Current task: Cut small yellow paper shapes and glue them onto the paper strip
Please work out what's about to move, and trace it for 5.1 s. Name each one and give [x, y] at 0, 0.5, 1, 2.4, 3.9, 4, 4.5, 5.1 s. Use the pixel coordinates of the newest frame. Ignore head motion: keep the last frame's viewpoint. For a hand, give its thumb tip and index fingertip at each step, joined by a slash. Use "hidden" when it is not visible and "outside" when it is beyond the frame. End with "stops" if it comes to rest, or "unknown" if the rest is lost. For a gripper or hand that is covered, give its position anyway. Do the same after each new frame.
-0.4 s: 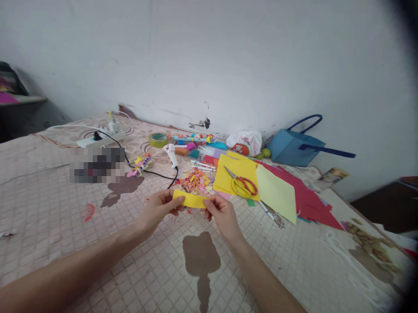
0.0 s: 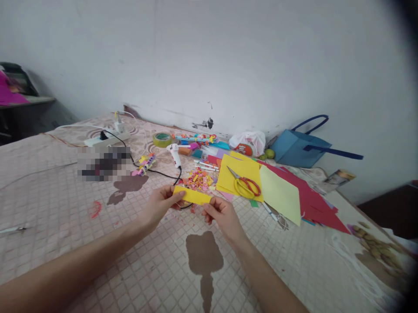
red and yellow scissors: [243, 182] [243, 182] [241, 183] [219, 212] [187, 227] [187, 227] [190, 223] [193, 223]
yellow paper strip: [193, 197] [182, 190] [183, 191] [183, 178] [174, 169] [175, 169] [180, 174] [183, 177]
left hand: [187, 193]/[184, 197] [185, 192]/[187, 192] [186, 194]/[187, 194] [188, 178]/[189, 177] [176, 171]/[178, 169] [175, 171]/[178, 170] [182, 176]/[185, 175] [184, 179]/[186, 178]
right hand: [205, 203]/[209, 210] [205, 200]/[202, 208] [247, 190]/[249, 186] [218, 203]/[202, 208] [199, 216]/[172, 236] [199, 217]/[173, 236] [204, 213]/[176, 234] [208, 213]/[185, 235]

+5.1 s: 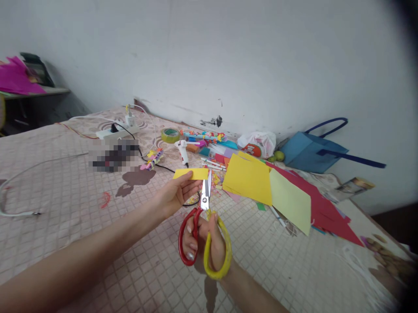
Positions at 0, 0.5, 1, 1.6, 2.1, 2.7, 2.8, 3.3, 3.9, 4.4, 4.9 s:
red and yellow scissors: [205, 223] [204, 225] [206, 224] [208, 223] [209, 222] [244, 185] [247, 185] [250, 190] stops
yellow paper strip: [191, 174] [191, 174] [190, 173] [190, 173] [191, 174] [199, 189] [200, 192] [203, 202] [202, 196] [207, 202] [214, 194]
yellow paper strip: hidden hidden hidden hidden hidden hidden hidden hidden [215, 198] [238, 186] [238, 186]
left hand: [192, 176]/[195, 175] [193, 175]/[195, 175] [194, 175]/[197, 174] [194, 175]/[197, 175] [194, 176]/[197, 176] [204, 189]/[203, 191] [205, 192]/[205, 195] [209, 203]/[206, 209] [205, 193]/[202, 190] [207, 197]/[205, 192] [208, 192]/[209, 181]
right hand: [218, 213]/[193, 233] [214, 216]/[191, 236] [217, 216]/[194, 236] [218, 214]/[196, 236] [219, 212]/[198, 234] [240, 190]/[245, 188] [246, 191]/[251, 186] [209, 203]/[207, 205] [215, 198]/[217, 204] [225, 199]/[221, 194] [214, 203]/[214, 203]

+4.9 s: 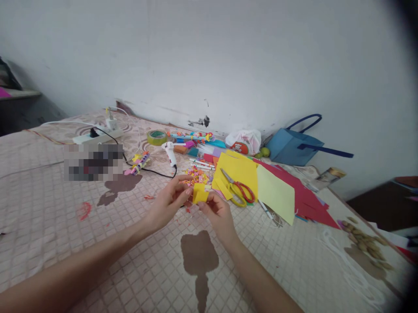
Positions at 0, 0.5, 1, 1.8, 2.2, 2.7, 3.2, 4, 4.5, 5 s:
yellow paper strip: [201, 194] [198, 199] [196, 205] [194, 211] [194, 210] [194, 211] [194, 220] [197, 212] [201, 206] [199, 203]
left hand: [194, 193]/[195, 182] [198, 202]/[194, 205] [198, 201]/[193, 204] [198, 203]/[193, 207] [198, 203]/[193, 208] [198, 204]/[192, 209] [201, 213]/[190, 217] [203, 220]/[196, 226] [201, 211]/[199, 220] [201, 207]/[197, 215]
right hand: [201, 203]/[201, 204] [200, 202]/[203, 199] [199, 203]/[201, 208] [199, 203]/[200, 207] [200, 202]/[200, 208] [203, 200]/[200, 207] [201, 207]/[203, 211] [202, 205]/[204, 211] [208, 198]/[209, 205] [209, 196]/[209, 204]

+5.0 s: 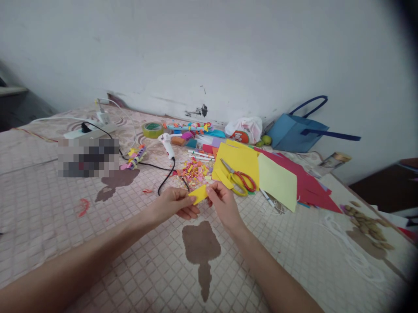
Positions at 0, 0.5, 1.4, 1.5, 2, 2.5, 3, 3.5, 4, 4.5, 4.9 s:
red and yellow scissors: [237, 177] [237, 177] [237, 177] [237, 177] [237, 177] [236, 177] [242, 177] [217, 190] [217, 192] [195, 212] [186, 221]
yellow paper strip: [199, 195] [199, 195] [195, 199] [194, 204] [194, 195] [193, 191] [194, 192] [194, 199] [193, 196] [177, 170] [172, 166]
left hand: [200, 199]/[197, 207] [198, 199]/[192, 205] [196, 195]/[190, 203] [198, 200]/[188, 207] [199, 197]/[189, 201] [196, 192]/[189, 196] [196, 195]/[189, 199] [197, 198]/[190, 202] [197, 195]/[192, 198] [177, 172]/[177, 175] [171, 167]/[173, 168]
right hand: [208, 187]/[209, 195] [207, 189]/[205, 193] [198, 197]/[200, 199] [198, 196]/[199, 199] [231, 177]/[234, 179] [236, 181]/[242, 179] [226, 177]/[229, 180] [201, 193]/[209, 194] [200, 194]/[209, 197] [205, 201]/[185, 218] [198, 206]/[177, 233]

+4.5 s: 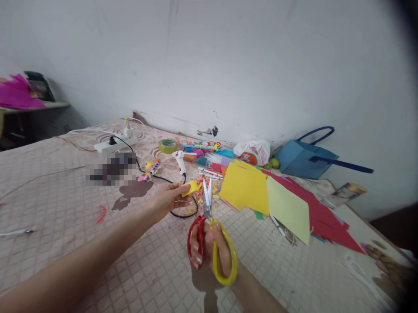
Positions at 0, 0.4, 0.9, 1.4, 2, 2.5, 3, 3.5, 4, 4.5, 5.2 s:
red and yellow scissors: [210, 231] [201, 239] [204, 237] [206, 236] [207, 236] [207, 235] [207, 235] [206, 237] [206, 237] [239, 203] [253, 204]
yellow paper strip: [191, 187] [187, 182] [192, 188] [192, 189] [192, 189] [193, 188] [192, 189] [191, 188] [191, 191] [193, 200] [201, 217]
left hand: [191, 188]/[190, 192] [186, 183]/[187, 185] [192, 188]/[190, 193] [194, 189]/[190, 194] [194, 190]/[189, 194] [193, 190]/[190, 194] [193, 190]/[188, 195] [193, 190]/[188, 194] [193, 193]/[188, 197] [197, 202]/[190, 205] [205, 217]/[198, 219]
right hand: [218, 221]/[197, 236] [211, 225]/[190, 252] [213, 222]/[192, 249] [213, 223]/[193, 247] [212, 226]/[194, 244] [213, 225]/[195, 245] [214, 225]/[196, 247] [213, 229]/[194, 251] [213, 229]/[195, 251] [235, 205]/[239, 203] [214, 214]/[211, 216]

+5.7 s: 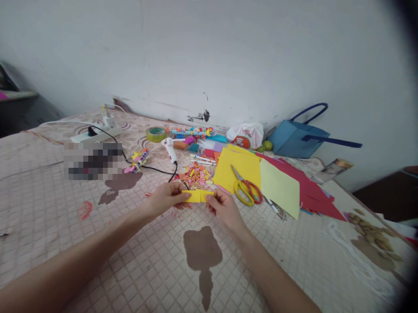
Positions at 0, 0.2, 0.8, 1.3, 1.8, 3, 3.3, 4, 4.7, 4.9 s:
yellow paper strip: [191, 197] [192, 197] [196, 210] [198, 196] [199, 198] [198, 199] stops
small yellow paper piece: [206, 196] [228, 183] hidden hidden hidden hidden hidden hidden hidden hidden
left hand: [195, 196]/[187, 198] [194, 196]/[187, 199] [197, 201]/[195, 198] [196, 203]/[196, 200] [199, 204]/[194, 202] [201, 203]/[195, 205] [200, 203]/[194, 206] [203, 210]/[198, 213] [203, 213]/[201, 217] [202, 205]/[200, 214]
right hand: [208, 194]/[211, 202] [228, 182]/[230, 189] [198, 206]/[201, 204] [201, 203]/[199, 199] [201, 201]/[205, 199] [201, 202]/[203, 207] [201, 202]/[202, 207] [202, 201]/[202, 208] stops

